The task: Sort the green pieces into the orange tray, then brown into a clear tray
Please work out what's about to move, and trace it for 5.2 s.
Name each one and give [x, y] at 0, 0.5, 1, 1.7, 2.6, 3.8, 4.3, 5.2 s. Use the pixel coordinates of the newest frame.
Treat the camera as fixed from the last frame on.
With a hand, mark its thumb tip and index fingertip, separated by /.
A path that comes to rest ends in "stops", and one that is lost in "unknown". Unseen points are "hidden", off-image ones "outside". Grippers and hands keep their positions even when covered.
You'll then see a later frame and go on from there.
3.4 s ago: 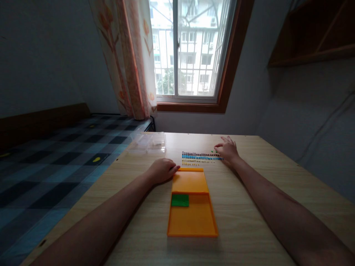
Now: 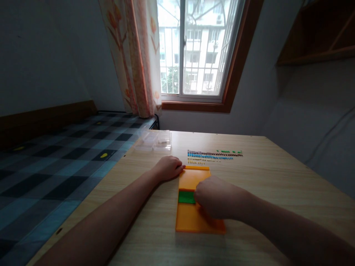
small green piece: [203, 211] [203, 211] [203, 211] [203, 211] [198, 199] [196, 194] hidden hidden
right hand: [206, 208]/[207, 207] [202, 210]/[203, 208] [200, 208]/[202, 209] [218, 189]/[216, 194] [204, 199]/[203, 205] [205, 196]/[200, 201] [209, 188]/[203, 190] [219, 149]/[218, 148]

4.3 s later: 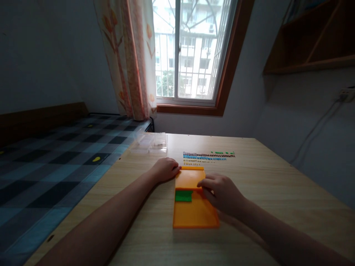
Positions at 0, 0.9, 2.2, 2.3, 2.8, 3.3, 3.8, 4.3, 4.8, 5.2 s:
small green piece: [211, 153] [212, 152] [199, 195] [196, 198] [195, 199] [193, 193] [192, 193] hidden hidden hidden
right hand: [205, 188]/[199, 190] [213, 150]/[213, 150] [203, 196]/[199, 201] [200, 199]/[196, 204] [200, 199]/[195, 203] [198, 195]/[193, 198] [197, 194]/[193, 199] [200, 185]/[198, 188] [221, 145]/[219, 145] [217, 150]/[217, 150]

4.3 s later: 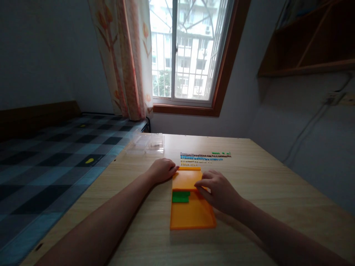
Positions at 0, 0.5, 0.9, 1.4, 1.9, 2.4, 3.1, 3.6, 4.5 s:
small green piece: hidden hidden [214, 152] [213, 153] [213, 150] [200, 181] [194, 214] [190, 200] [190, 199]
right hand: [198, 186]/[196, 189] [218, 146]/[216, 146] [214, 151]/[214, 151] [211, 152]/[214, 152] [214, 150]/[213, 151] [201, 179]/[200, 183] [209, 211]/[195, 215] [204, 206]/[189, 204] [201, 203]/[189, 203]

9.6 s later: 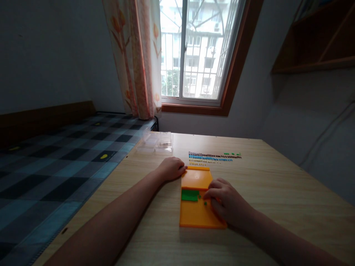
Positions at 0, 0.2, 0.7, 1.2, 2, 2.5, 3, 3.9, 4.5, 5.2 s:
right hand: [213, 199]/[203, 202] [213, 198]/[201, 200] [211, 202]/[197, 201] [211, 199]/[199, 200] [217, 202]/[212, 211] [217, 203]/[212, 211] [218, 204]/[212, 211] [217, 203]/[212, 210] [217, 204]/[211, 210] [217, 201]/[209, 207]

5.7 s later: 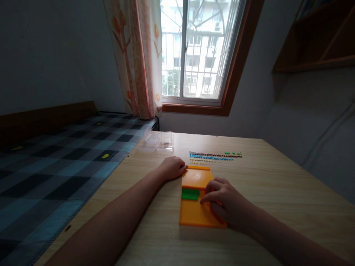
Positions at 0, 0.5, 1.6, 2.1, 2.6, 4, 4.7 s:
small green piece: [200, 202] [197, 196] hidden hidden hidden hidden hidden
right hand: [213, 202]/[201, 205] [211, 197]/[198, 198] [239, 162]/[231, 161] [249, 158]/[245, 152] [242, 146]/[244, 144] [235, 148]/[237, 147] [234, 149]/[237, 149]

